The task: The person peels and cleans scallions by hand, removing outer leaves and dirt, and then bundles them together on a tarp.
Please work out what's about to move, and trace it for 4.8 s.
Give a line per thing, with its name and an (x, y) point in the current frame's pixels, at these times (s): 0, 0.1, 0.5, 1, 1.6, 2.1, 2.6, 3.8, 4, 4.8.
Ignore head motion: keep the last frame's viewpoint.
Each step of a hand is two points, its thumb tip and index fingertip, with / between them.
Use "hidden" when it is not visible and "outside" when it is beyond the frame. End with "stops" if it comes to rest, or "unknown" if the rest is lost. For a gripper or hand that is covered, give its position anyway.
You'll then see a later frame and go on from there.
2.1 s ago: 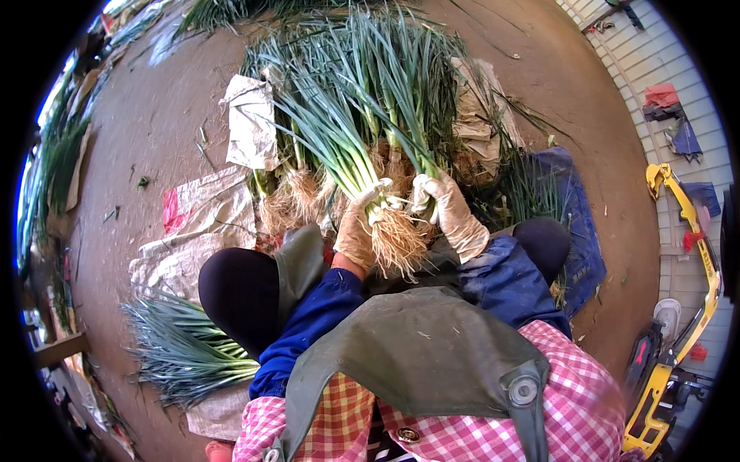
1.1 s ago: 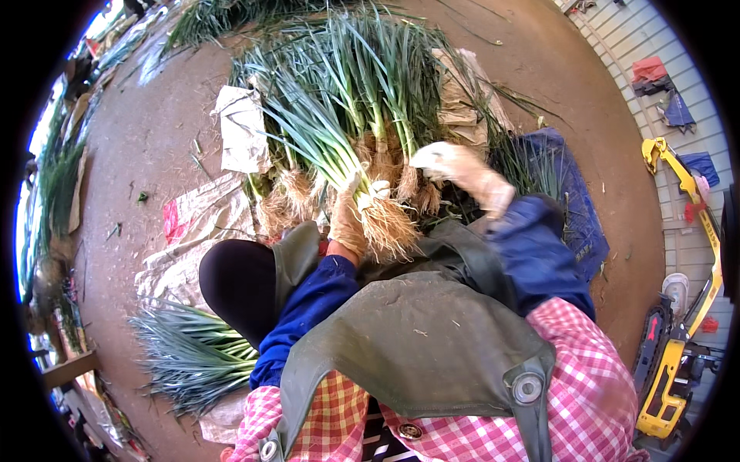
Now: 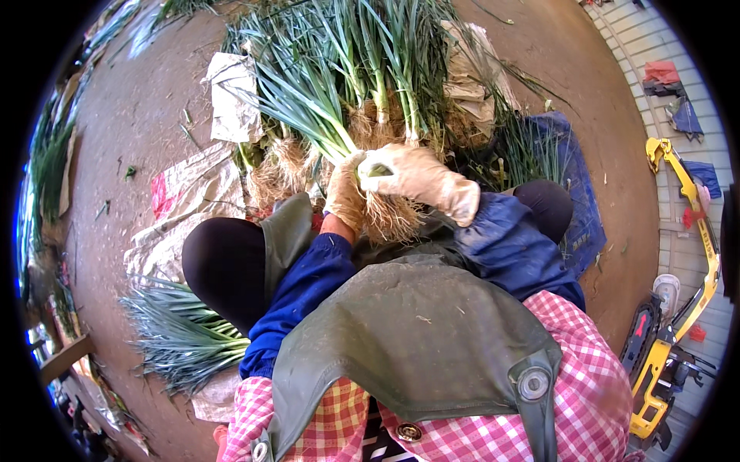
left hand: (359, 152)/(368, 153) (363, 152)/(371, 153) (358, 146)/(372, 147) (355, 153)/(367, 155) (352, 141)/(367, 138) (359, 147)/(368, 143) (343, 136)/(355, 131) (360, 158)/(365, 158) (363, 153)/(368, 152) (364, 149)/(369, 148)
right hand: (370, 185)/(372, 173) (364, 192)/(367, 180) (428, 215)/(429, 206) (372, 186)/(374, 181) (405, 180)/(406, 180) (391, 187)/(396, 188) (408, 155)/(401, 155) (359, 137)/(361, 128) (373, 113)/(368, 120) (390, 121)/(397, 122)

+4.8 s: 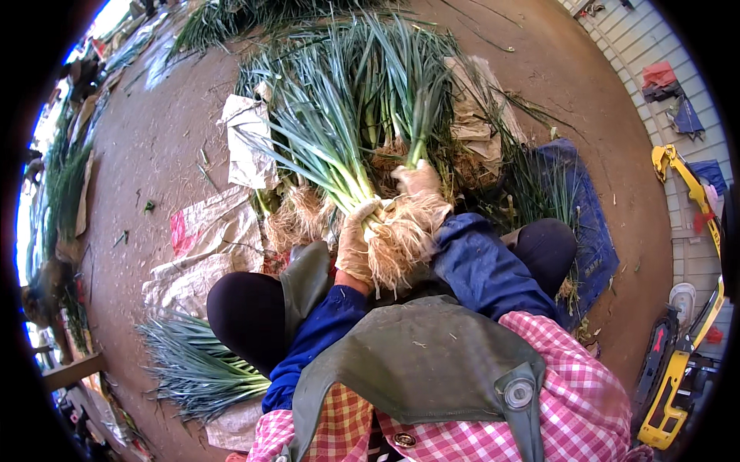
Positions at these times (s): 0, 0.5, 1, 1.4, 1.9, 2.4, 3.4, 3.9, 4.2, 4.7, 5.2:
bunch of scallions: (341, 176) (344, 177) (340, 184) (334, 187) (336, 178) (343, 177) (337, 179) (337, 178) (330, 188) (336, 184) (344, 182)
single scallion: (419, 144) (409, 129) (367, 155) (349, 162) hidden hidden hidden hidden hidden hidden hidden
peeled scallion leaf: hidden hidden hidden (386, 147) hidden hidden (557, 156) hidden hidden hidden hidden
single scallion: hidden hidden hidden hidden hidden hidden (395, 162) (393, 140) (373, 148) (363, 169) (368, 165)
left hand: (372, 203)/(377, 202) (376, 207)/(383, 201) (387, 211)/(389, 210) (376, 210)/(379, 205) (366, 207)/(377, 196) (375, 211)/(383, 199) (370, 204)/(379, 201) (372, 205)/(377, 202) (371, 210)/(374, 206) (379, 213)/(383, 211) (374, 210)/(379, 205)
right hand: (397, 170)/(404, 170) (404, 157)/(416, 152) (372, 154)/(375, 158) (417, 159)/(405, 174) (369, 165)/(348, 170) (369, 184)/(365, 192) (558, 212)/(559, 211) (400, 164)/(412, 165) (371, 171)/(383, 177) (363, 152)/(367, 151) (393, 214)/(390, 225)

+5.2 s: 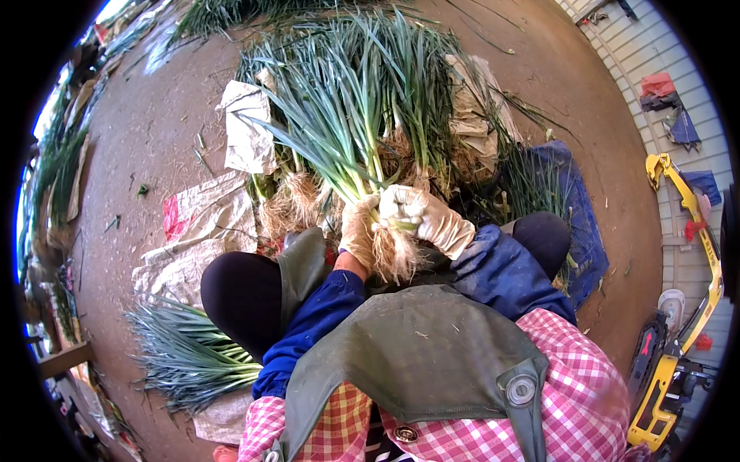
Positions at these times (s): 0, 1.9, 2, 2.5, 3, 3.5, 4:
single scallion: hidden (375, 120) (365, 139) (387, 141) (380, 146) (383, 145) (381, 138)
right hand: (394, 198)/(391, 209) (365, 145)/(373, 149) (381, 154)/(382, 155) (395, 211)/(390, 221) (572, 202)/(581, 186) (369, 149)/(370, 145) (490, 98)/(486, 99)

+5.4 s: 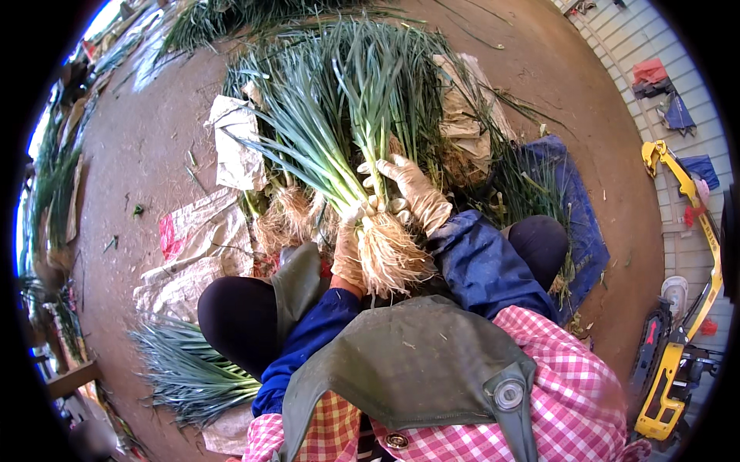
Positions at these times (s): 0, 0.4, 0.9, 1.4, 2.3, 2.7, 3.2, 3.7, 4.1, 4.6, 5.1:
bunch of scallions: (335, 179) (340, 179) (340, 181) (333, 184) (340, 170) (337, 180) (331, 174) (331, 185) (321, 199) (323, 192) (337, 186)
peeled scallion leaf: hidden hidden hidden hidden hidden hidden hidden hidden (368, 178) (482, 147) hidden
single scallion: hidden hidden hidden hidden hidden hidden (419, 117) (433, 146) stops
left hand: (363, 206)/(380, 202) (366, 207)/(380, 201) (374, 207)/(378, 203) (365, 204)/(374, 200) (375, 200)/(386, 195) (361, 216)/(370, 212) (360, 211)/(377, 207) (356, 225)/(375, 218) (351, 224)/(371, 218) (353, 218)/(366, 213) (358, 216)/(373, 214)
right hand: (381, 160)/(369, 162) (378, 177)/(392, 166) (378, 173)/(384, 168) (390, 192)/(388, 192) (536, 210)/(542, 203) (364, 194)/(366, 201) (414, 135)/(425, 135) (358, 156)/(357, 159) (369, 190)/(363, 194) (528, 201)/(519, 196) (376, 200)/(372, 210)

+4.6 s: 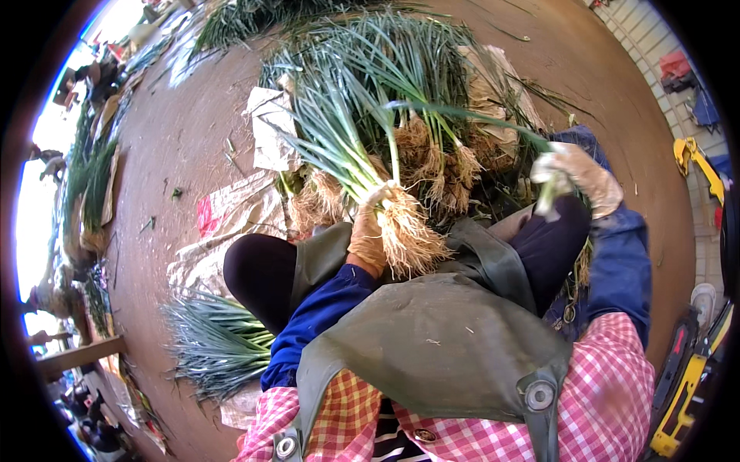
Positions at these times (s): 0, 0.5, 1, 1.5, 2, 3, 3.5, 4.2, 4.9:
bunch of scallions: (350, 165) (365, 162) (366, 161) (366, 165) (365, 166) (361, 160) (362, 160) (359, 163) (365, 157)
single scallion: (439, 121) (439, 121) (436, 113) (391, 136) (390, 139) (380, 135) hidden hidden hidden
left hand: (378, 190)/(391, 186) (384, 190)/(398, 189) (400, 188)/(414, 182) (398, 195)/(404, 190) (405, 190)/(411, 188) (397, 183)/(409, 181) (393, 189)/(402, 185) (389, 188)/(406, 188) (391, 184)/(408, 187)
right hand: (544, 173)/(537, 170) (401, 175)/(398, 186) (435, 149)/(431, 145) (400, 172)/(403, 174) (395, 139)/(393, 143) (499, 157)/(503, 156) (389, 163)/(392, 172) (401, 125)/(399, 124) (423, 193)/(416, 196)

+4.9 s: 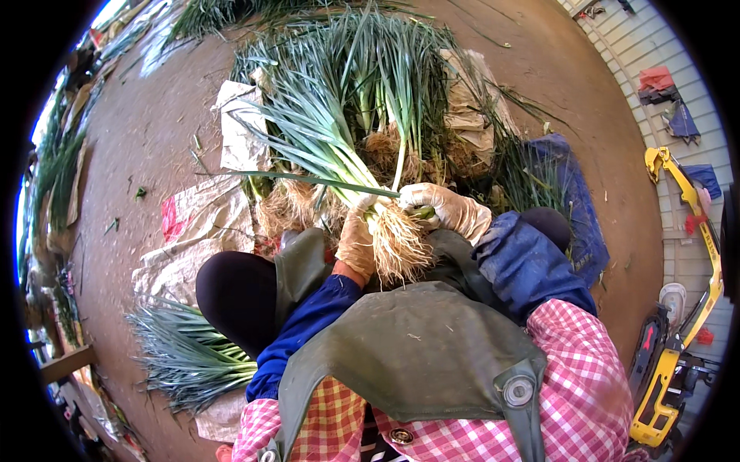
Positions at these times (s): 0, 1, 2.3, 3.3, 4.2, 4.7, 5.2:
bunch of scallions: (341, 164) (316, 164) hidden hidden hidden hidden hidden
left hand: (368, 195)/(385, 197) (337, 176)/(358, 172) unknown
right hand: (404, 205)/(395, 208) (453, 278)/(449, 275) (577, 137)/(569, 128) (517, 135)/(499, 125) (531, 87)/(526, 82) (510, 97)/(517, 71) (508, 24)/(507, 18)

